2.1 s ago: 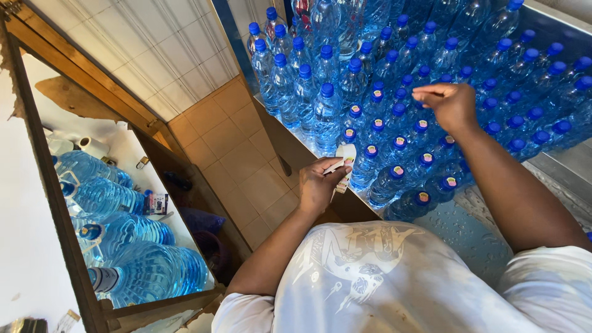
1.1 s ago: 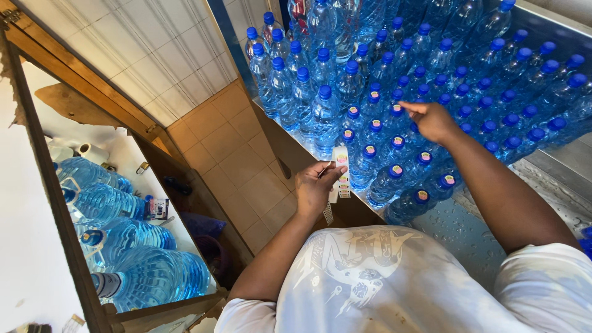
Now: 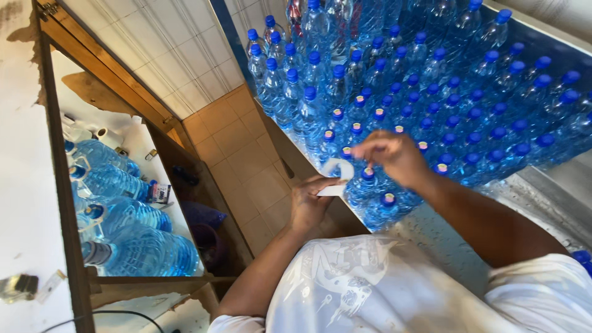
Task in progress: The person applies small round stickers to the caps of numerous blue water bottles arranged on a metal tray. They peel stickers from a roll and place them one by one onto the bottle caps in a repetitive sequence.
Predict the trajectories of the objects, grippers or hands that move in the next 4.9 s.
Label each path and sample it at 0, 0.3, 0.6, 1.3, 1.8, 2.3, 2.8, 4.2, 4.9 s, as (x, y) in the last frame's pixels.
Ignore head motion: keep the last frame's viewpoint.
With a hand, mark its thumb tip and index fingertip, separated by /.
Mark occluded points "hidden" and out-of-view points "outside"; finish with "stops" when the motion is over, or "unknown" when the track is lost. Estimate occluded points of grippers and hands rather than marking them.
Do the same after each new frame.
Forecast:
white sticker strip: (339, 176) (330, 180) (334, 184) (333, 176) (335, 181) (353, 191) (355, 185) (345, 187) (345, 188)
small round sticker: hidden (379, 82) (362, 88) (361, 92) stops
small round sticker: hidden hidden hidden hidden hidden hidden (397, 99) (392, 96) (385, 102)
left hand: (338, 189)/(342, 179) (335, 185)/(335, 184) (337, 185)/(337, 185) (339, 179)/(337, 182) (338, 174)/(333, 178) (360, 184)/(357, 182) (357, 188)/(356, 183) (347, 189)/(347, 187) (347, 188)/(347, 186)
right hand: (360, 156)/(356, 153) (382, 99)/(376, 84) (372, 97)/(360, 88) (375, 97)/(359, 92) (347, 160)/(342, 148) (361, 180)/(355, 180) (399, 95)/(393, 101) (395, 92)/(389, 88) (384, 100)/(382, 96)

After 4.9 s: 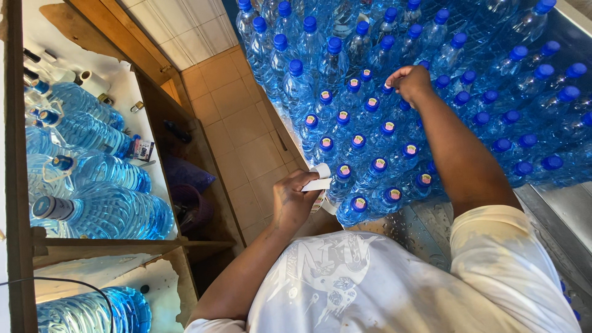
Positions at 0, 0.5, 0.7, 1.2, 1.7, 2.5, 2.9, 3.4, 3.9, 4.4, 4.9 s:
white sticker strip: (319, 179) (314, 175) (308, 172) (323, 165) (323, 166) (335, 171) (323, 159) (314, 164) (305, 170) (315, 166) (322, 173)
small round sticker: hidden hidden hidden hidden hidden (352, 156) (401, 71) (399, 69) (398, 71) stops
left hand: (321, 180)/(321, 178) (319, 174)/(317, 173) (315, 171)/(310, 168) (326, 154)/(318, 157) (332, 167)/(333, 159) (335, 166)/(343, 157) (331, 167)/(326, 162) (322, 167)/(317, 167) (312, 164)/(306, 171) (324, 163)/(317, 162) (326, 174)/(331, 160)
right hand: (388, 82)/(387, 78) (386, 85)/(388, 72) (388, 81)/(389, 79) (319, 168)/(318, 146) (332, 171)/(331, 155) (347, 157)/(344, 157) (403, 71)/(401, 66) (415, 86)/(398, 67) (404, 85)/(393, 71) (323, 171)/(311, 151) (336, 164)/(329, 159)

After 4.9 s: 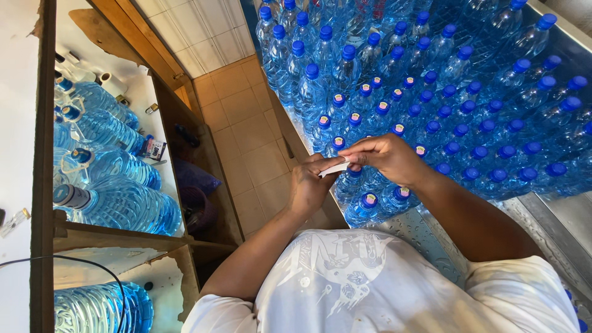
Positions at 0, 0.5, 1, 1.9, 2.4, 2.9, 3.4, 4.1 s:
white sticker strip: (336, 168) (345, 175) (341, 168) (328, 161) (328, 168) (343, 176) (340, 186) (345, 163)
small round sticker: hidden (363, 163) (426, 73) (423, 69) (429, 75) stops
small round sticker: hidden hidden hidden hidden hidden hidden (350, 175) (410, 109)
left hand: (338, 170)/(344, 157) (343, 174)/(356, 164) (346, 177)/(345, 164) (335, 169)/(333, 160) (335, 168)/(325, 180) (351, 176)/(351, 168) (345, 180)/(351, 174) (343, 177)/(343, 151)
right hand: (350, 159)/(343, 155) (361, 163)/(356, 167) (427, 74)/(425, 70) (443, 96)/(423, 73) (456, 72)/(452, 67) (348, 180)/(346, 160) (351, 178)/(348, 172) (423, 116)/(407, 109)

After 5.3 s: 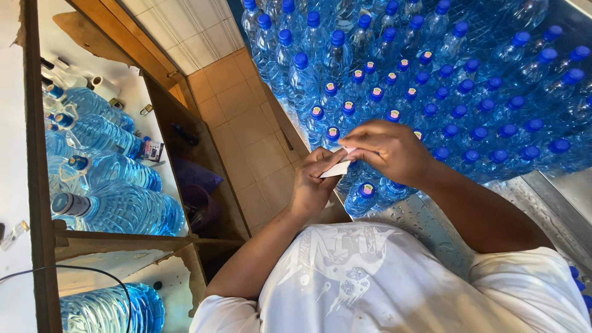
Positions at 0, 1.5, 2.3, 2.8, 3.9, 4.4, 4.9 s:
white sticker strip: (338, 166) (331, 163) (334, 163) (342, 179) (342, 160) (344, 160) (340, 174)
small round sticker: (349, 150) (415, 73) (421, 76) stops
small round sticker: hidden hidden hidden (354, 173) (425, 106) stops
left hand: (341, 168)/(344, 149) (334, 163)/(335, 163) (337, 165)/(337, 160) (344, 174)/(352, 168) (345, 161)/(340, 161) (348, 161)/(343, 160) (345, 174)/(351, 167)
right hand: (348, 156)/(340, 145) (432, 82)/(411, 73) (356, 156)/(354, 141) (355, 171)/(353, 164) (438, 121)/(422, 106) (353, 166)/(354, 145) (356, 171)/(351, 165)

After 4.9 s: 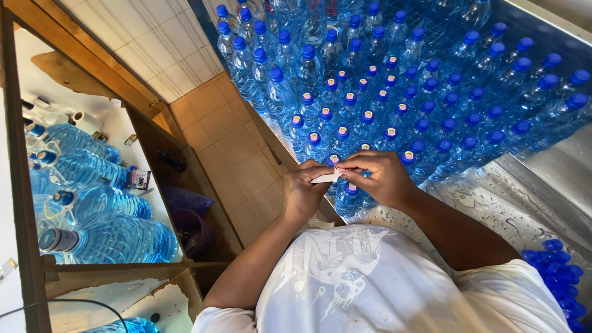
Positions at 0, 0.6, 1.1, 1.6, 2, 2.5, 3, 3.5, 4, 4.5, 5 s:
white sticker strip: (327, 177) (332, 173) (337, 170) (343, 168) (333, 180) (342, 190) (340, 182) (340, 179) (336, 179) (340, 176) (333, 169)
small round sticker: (339, 170) (417, 145) stops
small round sticker: hidden hidden hidden hidden hidden (356, 181) (434, 117) (421, 122) stops
left hand: (332, 177)/(337, 170) (333, 178)/(335, 172) (339, 171)/(337, 171) (347, 174)/(344, 170) (344, 178)/(345, 173) (342, 188)/(353, 182) (338, 185)/(346, 178) (339, 182)/(346, 176) (339, 183)/(342, 177) (346, 179)/(340, 174) (337, 179)/(339, 180)
right hand: (342, 171)/(336, 166) (414, 149)/(414, 143) (411, 156)/(409, 149) (348, 178)/(349, 164) (351, 172)/(341, 173) (356, 182)/(351, 182) (440, 122)/(436, 115) (428, 130)/(419, 120) (442, 143)/(437, 127) (412, 196)/(420, 183) (348, 180)/(349, 170)

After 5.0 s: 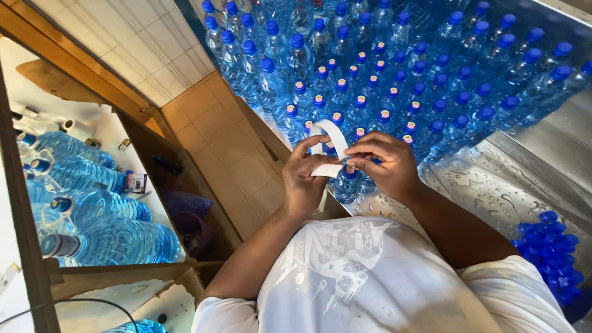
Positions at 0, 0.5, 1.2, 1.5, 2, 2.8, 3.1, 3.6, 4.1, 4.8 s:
white sticker strip: (331, 150) (335, 173) (346, 171) (345, 171) (323, 169) (287, 232) (329, 246) (355, 232) (359, 190) (371, 171)
torn white backing paper: hidden hidden hidden hidden hidden (437, 226) (455, 230) stops
small round sticker: hidden (346, 157) (437, 127) (437, 126) stops
small round sticker: hidden hidden hidden hidden hidden hidden hidden (363, 231) (464, 116) (457, 118)
left hand: (336, 159)/(338, 160) (345, 163)/(348, 162) (348, 162)/(356, 163) (352, 163)/(355, 164) (326, 169)/(326, 161) (296, 223)/(310, 220) (333, 253)/(348, 249) (353, 240)/(362, 232) (361, 197)/(367, 194) (379, 175)/(382, 176)
right hand: (347, 159)/(347, 149) (348, 159)/(347, 157) (441, 124)/(438, 126) (438, 126)/(444, 115) (395, 136)/(404, 131) (440, 208)/(467, 176) (325, 257)/(326, 237) (362, 236)/(363, 228) (452, 121)/(462, 111) (454, 136)/(465, 111)

